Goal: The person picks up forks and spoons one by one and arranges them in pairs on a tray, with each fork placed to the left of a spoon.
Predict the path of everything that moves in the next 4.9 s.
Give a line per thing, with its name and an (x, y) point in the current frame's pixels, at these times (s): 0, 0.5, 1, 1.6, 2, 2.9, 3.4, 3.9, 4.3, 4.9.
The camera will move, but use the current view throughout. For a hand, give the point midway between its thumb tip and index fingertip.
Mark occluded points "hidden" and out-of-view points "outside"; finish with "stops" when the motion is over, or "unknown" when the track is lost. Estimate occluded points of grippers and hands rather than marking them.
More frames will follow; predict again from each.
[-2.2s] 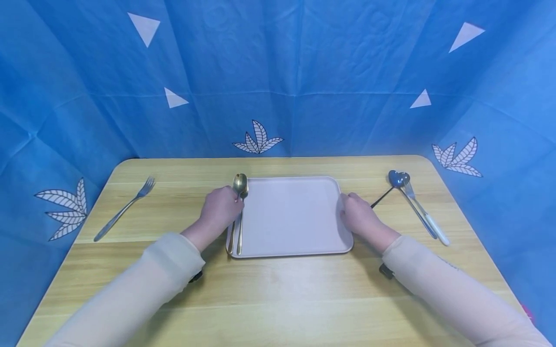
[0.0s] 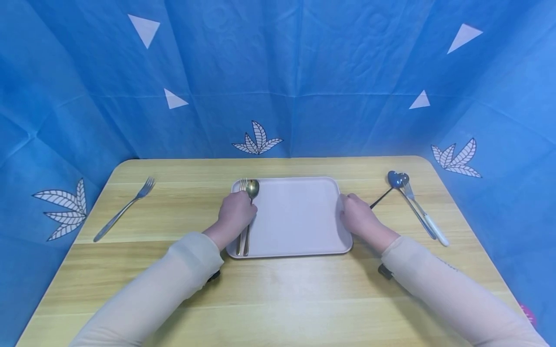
left hand: (246, 211) (246, 211) (247, 211) (246, 210) (244, 203) (228, 199) (216, 200) (201, 199) (190, 198) (174, 195)

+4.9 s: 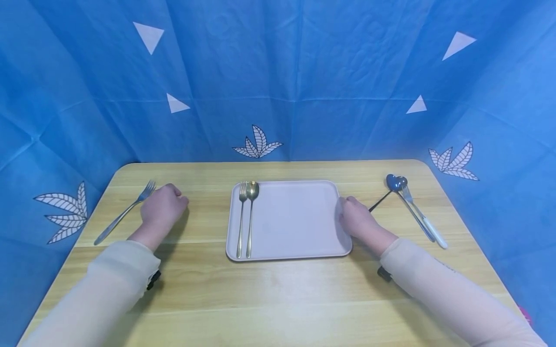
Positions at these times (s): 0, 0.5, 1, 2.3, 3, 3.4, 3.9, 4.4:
left hand: (175, 198) (164, 200) (155, 199) (134, 205) (129, 211) (126, 210) (123, 212) (127, 215)

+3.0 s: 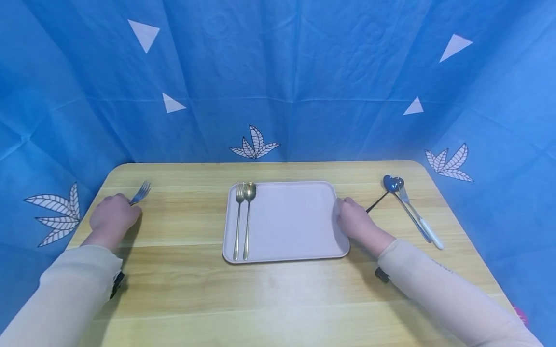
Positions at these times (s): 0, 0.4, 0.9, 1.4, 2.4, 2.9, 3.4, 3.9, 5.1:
silver fork: (121, 213) (121, 213) (123, 215) (126, 218) (146, 218) (156, 217) (167, 216) (178, 217) (210, 213)
left hand: (124, 212) (120, 212) (117, 213) (121, 216) (143, 216) (156, 216) (162, 215) (174, 213) (209, 210)

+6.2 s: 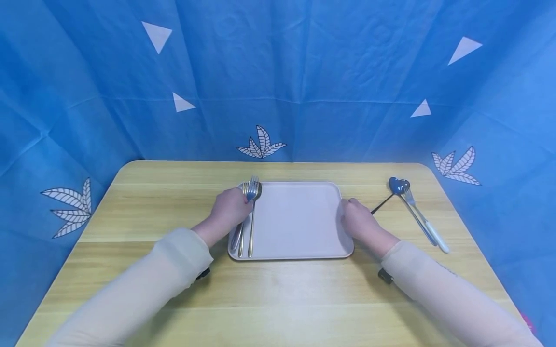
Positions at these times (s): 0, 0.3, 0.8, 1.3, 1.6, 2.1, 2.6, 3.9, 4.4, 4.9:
silver fork: (243, 214) (249, 218) (259, 219) (270, 219) (273, 219) (277, 219) stops
left hand: (241, 208) (246, 211) (256, 213) (267, 215) (271, 215) (274, 215) (275, 216) (277, 215) (276, 213) (272, 211)

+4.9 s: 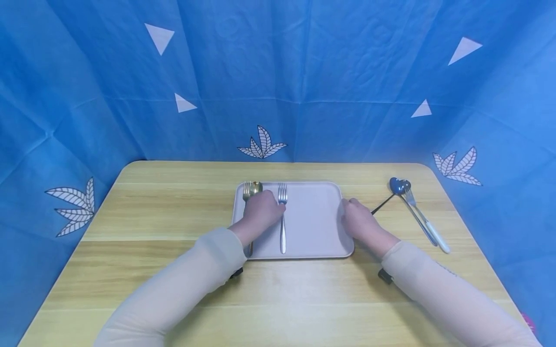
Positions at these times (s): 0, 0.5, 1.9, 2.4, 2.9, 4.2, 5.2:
left hand: (274, 210) (260, 206) (226, 204) (230, 217) stops
right hand: (342, 208) (341, 209) (341, 208) (342, 208) (341, 208) (364, 206) (401, 200)

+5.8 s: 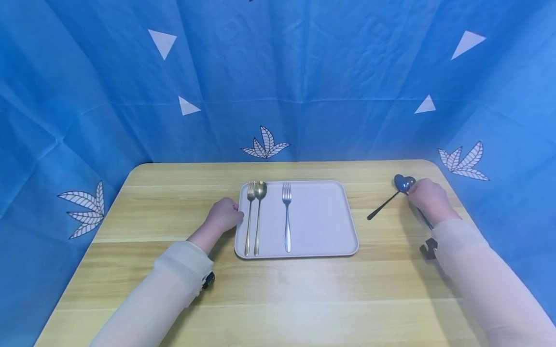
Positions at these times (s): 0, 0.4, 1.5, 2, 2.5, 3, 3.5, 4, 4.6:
shiny blue spoon: (418, 208) (417, 208) (412, 212) (410, 212) (404, 212) (398, 212) (387, 211) (376, 211) (362, 212)
right hand: (411, 199) (413, 200) (408, 204) (402, 204) (397, 203) (390, 203) (380, 202) (368, 205) (356, 205)

